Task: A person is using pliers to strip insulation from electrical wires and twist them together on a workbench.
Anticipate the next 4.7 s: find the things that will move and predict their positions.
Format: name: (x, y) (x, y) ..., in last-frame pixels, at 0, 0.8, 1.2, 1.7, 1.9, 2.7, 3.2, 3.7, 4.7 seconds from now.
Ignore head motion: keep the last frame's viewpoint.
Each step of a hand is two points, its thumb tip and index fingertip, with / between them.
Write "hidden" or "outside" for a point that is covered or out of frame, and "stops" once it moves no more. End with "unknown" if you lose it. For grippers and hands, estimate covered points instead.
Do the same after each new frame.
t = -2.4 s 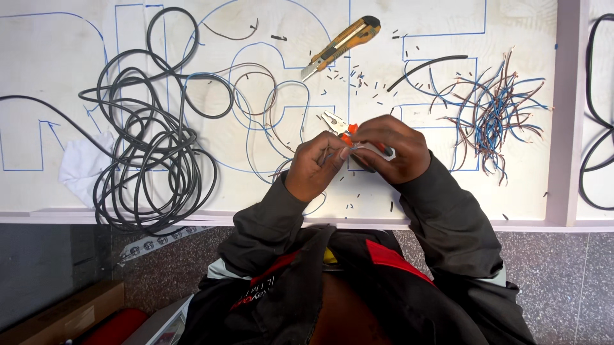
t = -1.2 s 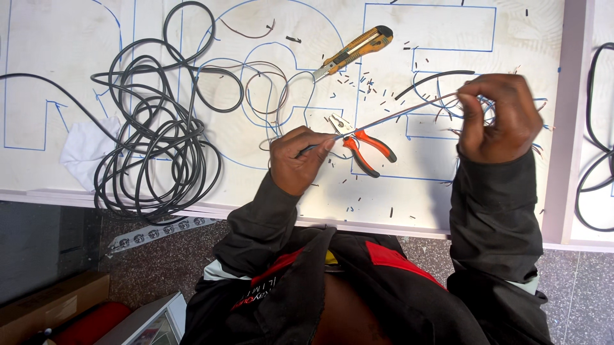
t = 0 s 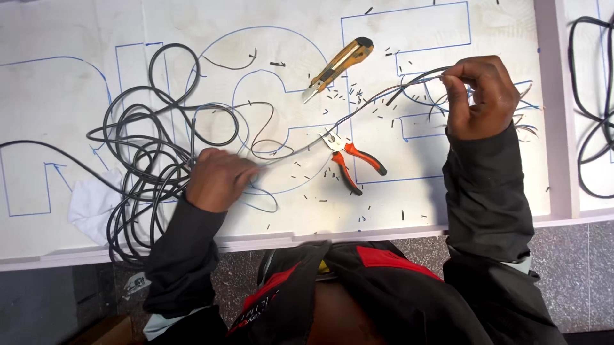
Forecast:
orange-handled pliers: (345, 153) (345, 153) (345, 153) (345, 153) (345, 153) (345, 153) (345, 153) (342, 151) (330, 141)
long blue and brown wire pair: (297, 151) (347, 130) (333, 127) (326, 123) (325, 121) (320, 116) (315, 116) (308, 120) (309, 123)
left hand: (257, 170)/(250, 180) (329, 142)/(335, 138) (320, 139)/(318, 132) (314, 133)/(314, 131) (312, 132)/(313, 127) (304, 123)/(304, 123) stops
right hand: (453, 71)/(452, 75) (447, 80)/(447, 82) (441, 78)/(443, 79) (430, 80)/(430, 81) (423, 84)/(423, 84) (422, 86)/(425, 86) (420, 84)/(426, 85) (339, 176)/(350, 157) (335, 148)/(348, 166)

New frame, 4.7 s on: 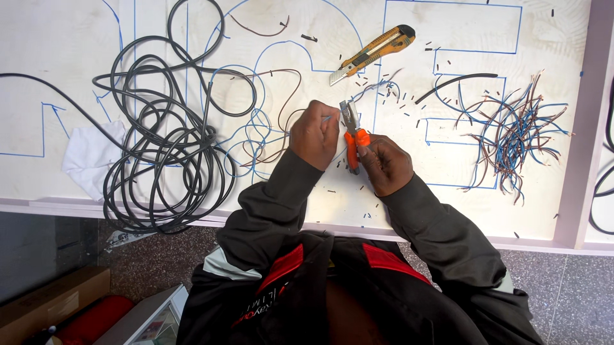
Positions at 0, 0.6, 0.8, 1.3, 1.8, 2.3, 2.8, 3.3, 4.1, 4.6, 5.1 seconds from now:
orange-handled pliers: (356, 135) (358, 137) (358, 137) (360, 135) (359, 134) (364, 147) (371, 147) (376, 127) (427, 106) (379, 154) (374, 153)
long blue and brown wire pair: (338, 112) (340, 114) (342, 115) (344, 116) (343, 119) (354, 125) (362, 127) (364, 121) (333, 121) (345, 122) (339, 125)
left hand: (335, 115)/(333, 114) (335, 122)/(333, 123) (336, 122)/(334, 123) (339, 118)/(337, 116) (338, 118)/(340, 124) (351, 129)/(352, 135) (358, 132)/(359, 141) (364, 124)/(364, 131) (324, 132)/(333, 131) (367, 130)/(372, 130) (357, 123)/(362, 128)
right hand: (362, 144)/(370, 164) (356, 148)/(365, 157) (355, 148)/(364, 155) (361, 149)/(368, 161) (361, 146)/(367, 158) (350, 155)/(354, 159) (364, 146)/(374, 142) (371, 126)/(381, 125) (387, 116)/(393, 135) (366, 184)/(356, 176) (374, 155)/(350, 168)

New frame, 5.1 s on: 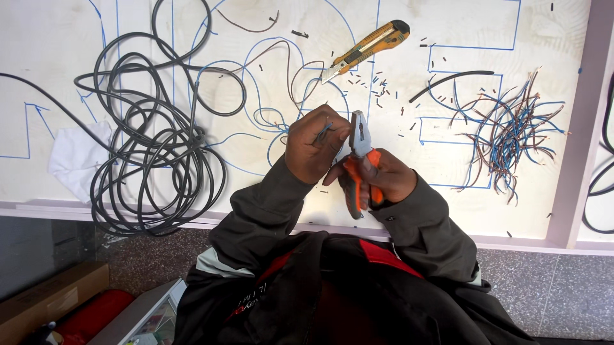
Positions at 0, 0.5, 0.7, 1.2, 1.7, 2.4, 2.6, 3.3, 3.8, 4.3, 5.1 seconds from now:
orange-handled pliers: (362, 158) (372, 129) (366, 133) (373, 152) (362, 140) (377, 114) (355, 127) (356, 126) (353, 130) (352, 131) (354, 134)
long blue and brown wire pair: (325, 129) (319, 127) (323, 127) (324, 129) (331, 126) (299, 115) (311, 120) (335, 131) (329, 127) stops
left hand: (343, 127)/(349, 132) (331, 124)/(336, 126) (328, 124)/(336, 126) (329, 126)/(336, 122) (353, 127)/(345, 115) (301, 116)/(314, 112) (318, 122)/(322, 115) (345, 127)/(345, 121) (334, 123)/(335, 127) (335, 125)/(335, 136) (334, 119)/(334, 131)
right hand: (362, 160)/(338, 172) (355, 138)/(354, 118) (352, 139)/(348, 138) (354, 153)/(353, 147) (344, 138)/(350, 120) (368, 118)/(354, 146) (341, 135)/(341, 136) (343, 133)/(344, 125) (339, 134)/(342, 122) (340, 137)/(346, 121) (346, 138)/(352, 123)

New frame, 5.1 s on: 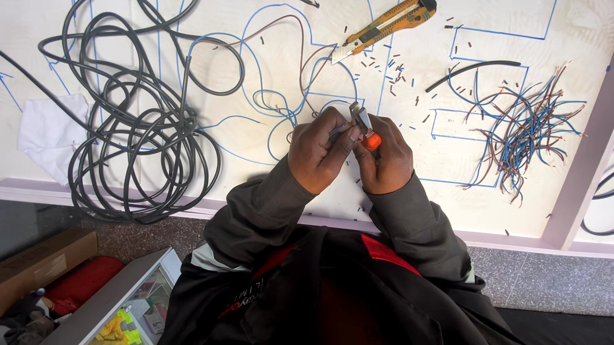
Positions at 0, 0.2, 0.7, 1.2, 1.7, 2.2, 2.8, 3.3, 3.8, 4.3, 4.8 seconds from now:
orange-handled pliers: (367, 133) (368, 133) (369, 133) (369, 134) (372, 145) (372, 142) (370, 143) (370, 141) (378, 124) (372, 139) (364, 141)
long blue and brown wire pair: (341, 129) (341, 129) (338, 128) (340, 127) (347, 136) (350, 140) (352, 141) (352, 140) (345, 155) (339, 121) (334, 118)
left hand: (352, 124)/(350, 135) (350, 127)/(348, 136) (352, 125)/(347, 131) (351, 125)/(347, 131) (360, 133)/(361, 144) (362, 134)/(362, 140) (361, 132)/(360, 137) (361, 133)/(359, 139) (363, 166)/(361, 164) (338, 113)/(346, 124) (337, 113)/(339, 119)
right hand: (358, 138)/(366, 120) (360, 139)/(367, 123) (360, 136)/(367, 120) (362, 133)/(369, 117) (357, 146)/(359, 153) (357, 142)/(363, 145) (357, 145)/(365, 139) (358, 141)/(365, 135) (362, 122)/(358, 134) (353, 139)/(359, 124) (347, 143)/(356, 131)

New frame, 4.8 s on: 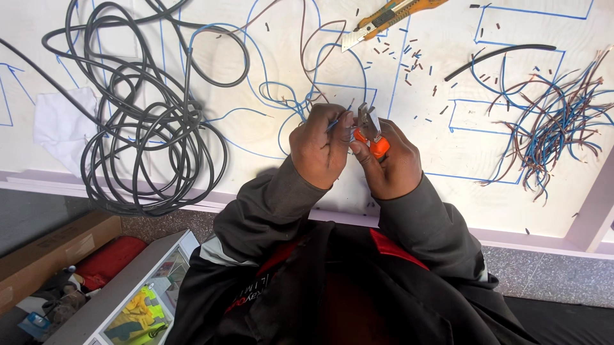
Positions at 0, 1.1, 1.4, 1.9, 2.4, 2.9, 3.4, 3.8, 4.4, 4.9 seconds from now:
orange-handled pliers: (372, 139) (379, 134) (379, 134) (379, 133) (382, 135) (381, 135) (382, 136) (381, 137) (381, 131) (411, 123)
long blue and brown wire pair: (339, 118) (351, 121) (352, 119) (354, 120) (356, 122) (355, 123) (357, 128) (356, 128) (353, 136) (335, 147)
left hand: (341, 114)/(345, 119) (366, 130)/(362, 124) (363, 121)/(362, 122) (370, 123)/(364, 122) (367, 124)/(365, 118) (366, 125)/(361, 121) (366, 128)/(361, 124) (364, 129)/(359, 127) (363, 134)/(355, 141) (343, 144)/(348, 150)
right hand: (354, 141)/(364, 127) (369, 138)/(376, 127) (366, 136)/(373, 127) (369, 134)/(375, 128) (370, 134)/(375, 135) (369, 136)/(376, 137) (369, 134)/(376, 136) (367, 135)/(374, 136) (369, 127)/(378, 131) (395, 125)/(408, 128)

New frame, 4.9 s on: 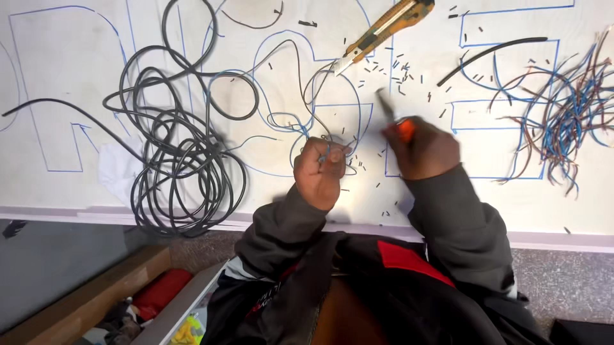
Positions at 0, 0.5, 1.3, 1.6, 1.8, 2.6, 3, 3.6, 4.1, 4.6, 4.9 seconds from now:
orange-handled pliers: (400, 125) (359, 137) (365, 163) (365, 163) (365, 163) (365, 163) (365, 163) (355, 154) (357, 150) (365, 144) (357, 149)
long blue and brown wire pair: (328, 153) (336, 145) (328, 144) (335, 144) (348, 149) (368, 146) (359, 155) (329, 143) (320, 141) (329, 143) (326, 145)
short blue and brown wire piece: hidden hidden (486, 124) outside outside hidden hidden hidden hidden hidden hidden
left hand: (334, 150)/(342, 156) (325, 151)/(352, 146) (312, 138)/(332, 131) (328, 143)/(344, 141) (339, 149)/(353, 147) (368, 153)/(386, 149) (349, 162)/(363, 159) (325, 145)/(337, 143) (312, 141)/(327, 142) (323, 144)/(335, 148) (326, 145)/(333, 146)
right hand: (387, 129)/(402, 131) (358, 149)/(375, 131) (519, 107)/(521, 115) outside outside (468, 133)/(467, 118) (370, 150)/(369, 145) (359, 178)/(366, 162) (366, 160)/(377, 160) (369, 156)/(371, 161) (359, 160)/(364, 173)

